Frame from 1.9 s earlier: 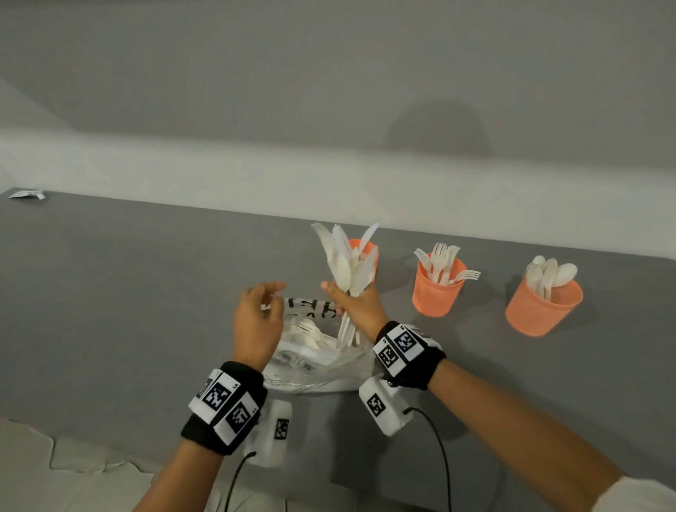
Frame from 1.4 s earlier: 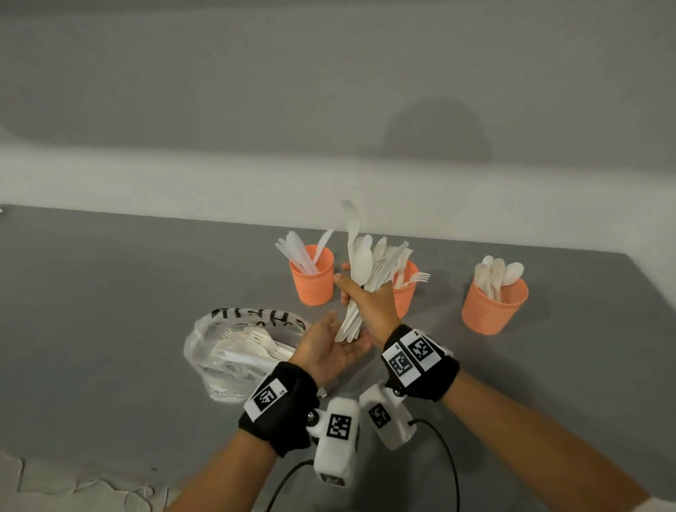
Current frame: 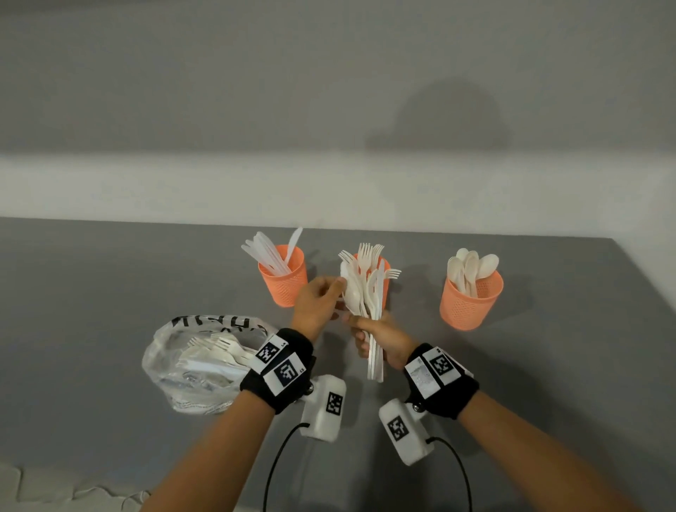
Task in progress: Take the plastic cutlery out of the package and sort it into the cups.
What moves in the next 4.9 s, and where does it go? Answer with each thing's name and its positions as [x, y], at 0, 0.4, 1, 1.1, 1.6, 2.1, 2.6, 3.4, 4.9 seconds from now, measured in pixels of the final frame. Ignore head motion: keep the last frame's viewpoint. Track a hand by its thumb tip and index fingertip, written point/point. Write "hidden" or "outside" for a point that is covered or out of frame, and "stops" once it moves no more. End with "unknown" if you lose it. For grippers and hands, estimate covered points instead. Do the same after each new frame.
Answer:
bunch of white plastic cutlery: [368, 311] [378, 319] [390, 319] [391, 317] [407, 309] [394, 291] [390, 312] [385, 292] [418, 317]
bunch of white plastic knives: hidden hidden [352, 277] [353, 274] [328, 279] [379, 280] [349, 296] [255, 211] [283, 253]
left hand: [341, 276]/[346, 283] [342, 278]/[345, 278] [352, 273]/[357, 281] [358, 277]/[363, 279] [310, 255]/[321, 255] [406, 289]/[389, 294] [360, 268]/[371, 278] [260, 187]/[268, 211] [329, 210]/[328, 215]
right hand: [341, 319]/[348, 319] [354, 319]/[355, 324] [366, 315]/[359, 315] [368, 314]/[361, 314] [382, 307]/[378, 313] [375, 303]/[382, 303] [365, 319]/[369, 311] [361, 282]/[374, 297] [390, 313]/[392, 316]

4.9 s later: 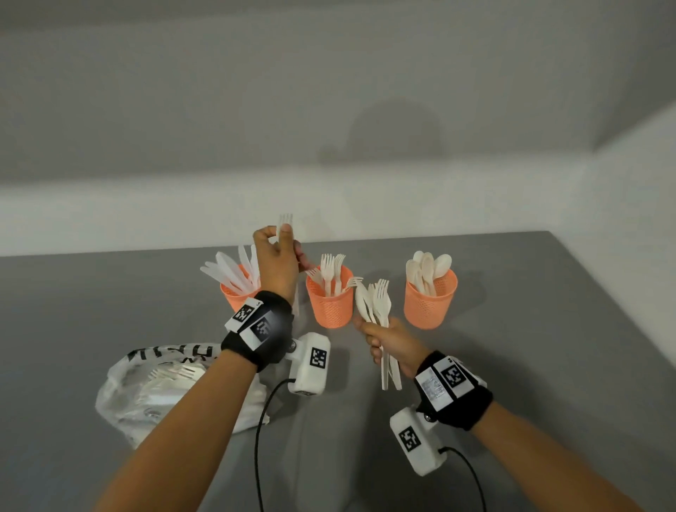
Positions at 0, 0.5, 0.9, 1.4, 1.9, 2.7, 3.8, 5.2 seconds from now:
bunch of white plastic cutlery: [380, 322] [376, 303] [378, 312] [386, 298] [385, 303] [467, 228] hidden hidden
bunch of white plastic forks: [288, 248] [354, 292] [331, 296] [352, 290] [354, 308] [282, 230] [338, 272] [338, 272]
left hand: [284, 225]/[284, 231] [380, 296]/[365, 278] [331, 270]/[346, 279] [381, 289]/[380, 293] [378, 280]/[381, 292] [295, 210]/[306, 236] [345, 260]/[331, 250] [123, 407]/[139, 384]
right hand: [354, 320]/[356, 324] [354, 306]/[362, 292] [359, 324]/[365, 313] [375, 308]/[383, 303] [363, 313]/[376, 301] [442, 223]/[453, 238] [429, 259]/[434, 247] [186, 412]/[203, 377]

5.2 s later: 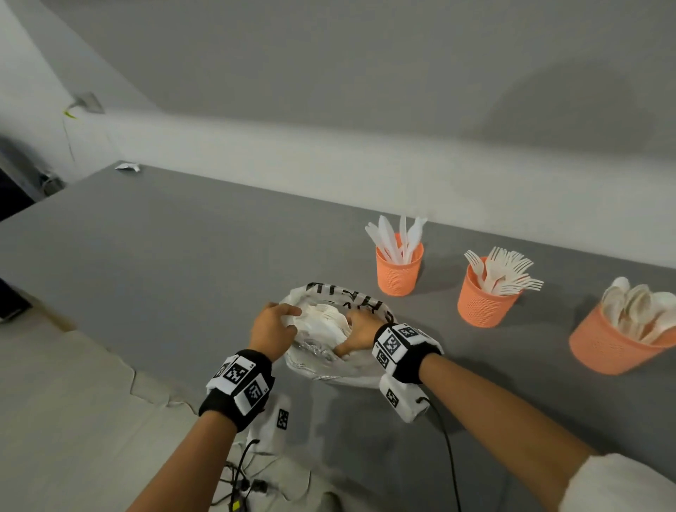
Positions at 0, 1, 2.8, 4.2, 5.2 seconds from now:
bunch of white plastic cutlery: [322, 325] [332, 323] [576, 320] [609, 351] [567, 334]
bunch of white plastic knives: hidden hidden hidden [570, 338] [463, 265]
left hand: [287, 329]/[299, 314] [286, 322]/[298, 315] [622, 338]/[608, 332] [558, 305]/[573, 311] [471, 242]/[473, 251]
right hand: [331, 353]/[345, 327] [331, 353]/[338, 326] [554, 344]/[551, 331] [581, 339]/[565, 332] [536, 324]/[542, 340]

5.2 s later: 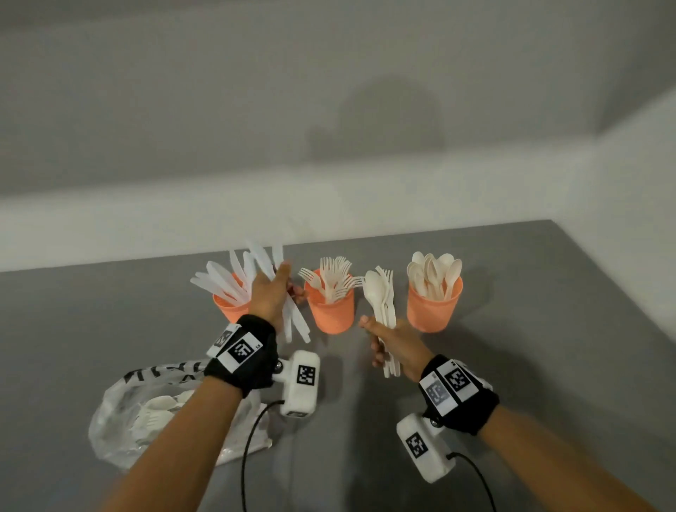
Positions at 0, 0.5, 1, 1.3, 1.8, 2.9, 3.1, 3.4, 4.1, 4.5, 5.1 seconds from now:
bunch of white plastic cutlery: [383, 317] [355, 306] [351, 309] [356, 314] [370, 324] [394, 335] [397, 334] [399, 334] [392, 334] [408, 320] [388, 319]
bunch of white plastic knives: [278, 290] [208, 248] [231, 280] [231, 280] [231, 280] [231, 280] [231, 280] [231, 280] [231, 280] hidden hidden
bunch of white plastic forks: hidden hidden hidden hidden hidden hidden hidden hidden hidden [337, 334] [341, 313]
left hand: [287, 263]/[289, 272] [219, 230]/[228, 257] [245, 232]/[244, 230] [348, 270]/[332, 267] [378, 298]/[376, 303] [380, 326]/[382, 322] [382, 324]/[380, 320] [385, 316]/[364, 300] [373, 310]/[364, 307] [339, 306]/[349, 304] [369, 312]/[364, 292]
right hand: [360, 318]/[368, 331] [338, 299]/[335, 315] [335, 301]/[334, 320] [336, 312]/[334, 325] [351, 344]/[352, 358] [385, 326]/[373, 336] [388, 324]/[375, 343] [389, 323]/[378, 347] [382, 324]/[376, 350] [397, 326]/[393, 340] [405, 339]/[405, 332]

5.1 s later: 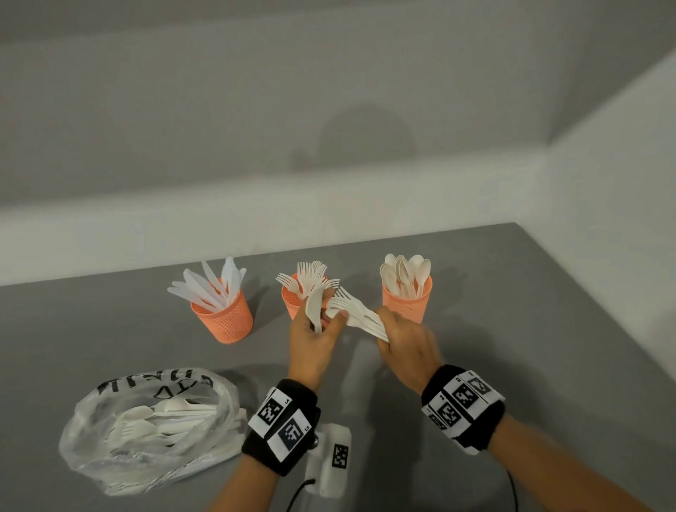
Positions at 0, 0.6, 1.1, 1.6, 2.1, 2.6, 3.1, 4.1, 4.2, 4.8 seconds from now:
bunch of white plastic cutlery: [362, 317] [360, 322] [372, 322] [378, 321] [368, 318] [371, 307] [396, 289] [387, 306] [392, 297] [424, 254]
bunch of white plastic forks: [315, 311] [305, 299] [282, 327] [336, 341] [336, 332] [339, 323] [330, 306] [352, 286] [356, 284] [275, 252]
left hand: [342, 309]/[336, 291] [327, 288]/[325, 293] [279, 297]/[288, 303] [357, 315]/[353, 324] [341, 307]/[348, 313] [336, 280]/[357, 294] [332, 282]/[341, 282] [369, 279]/[369, 272] [381, 277]/[380, 275] [287, 231]/[295, 249]
right hand: [378, 336]/[378, 329] [373, 335]/[375, 328] [364, 325]/[352, 339] [364, 328]/[347, 336] [360, 323]/[352, 323] [369, 315]/[361, 319] [388, 287]/[368, 300] [375, 306]/[370, 303] [383, 298]/[374, 295] [412, 244]/[416, 258]

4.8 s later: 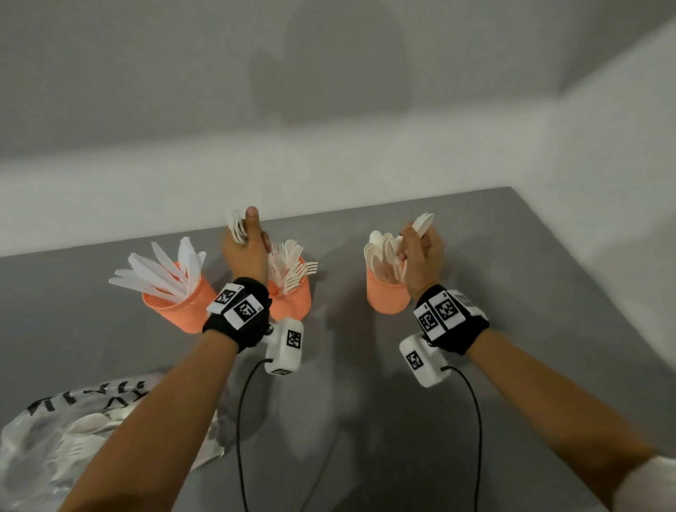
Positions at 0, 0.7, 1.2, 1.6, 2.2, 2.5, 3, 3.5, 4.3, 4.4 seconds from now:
bunch of white plastic forks: [239, 232] [290, 262] [290, 262] [290, 262] hidden hidden hidden hidden hidden hidden
bunch of white plastic cutlery: hidden hidden hidden hidden [104, 435] [84, 441] [95, 431] [83, 406] [272, 295] [300, 287]
left hand: [250, 209]/[262, 231] [299, 246]/[294, 242] [272, 230]/[236, 207] [35, 343]/[31, 333] [33, 475]/[56, 435] [16, 479]/[38, 437] [16, 479]/[41, 438] [34, 457]/[40, 433] [231, 324]/[283, 330] [253, 309]/[302, 327]
right hand: [402, 224]/[406, 240] [371, 253]/[382, 224] [309, 251]/[312, 227] [74, 423]/[76, 425] [133, 459]/[128, 415] [107, 464]/[123, 433] [122, 462]/[129, 424] [84, 451]/[90, 428] [237, 311]/[238, 304] [264, 311]/[266, 296]

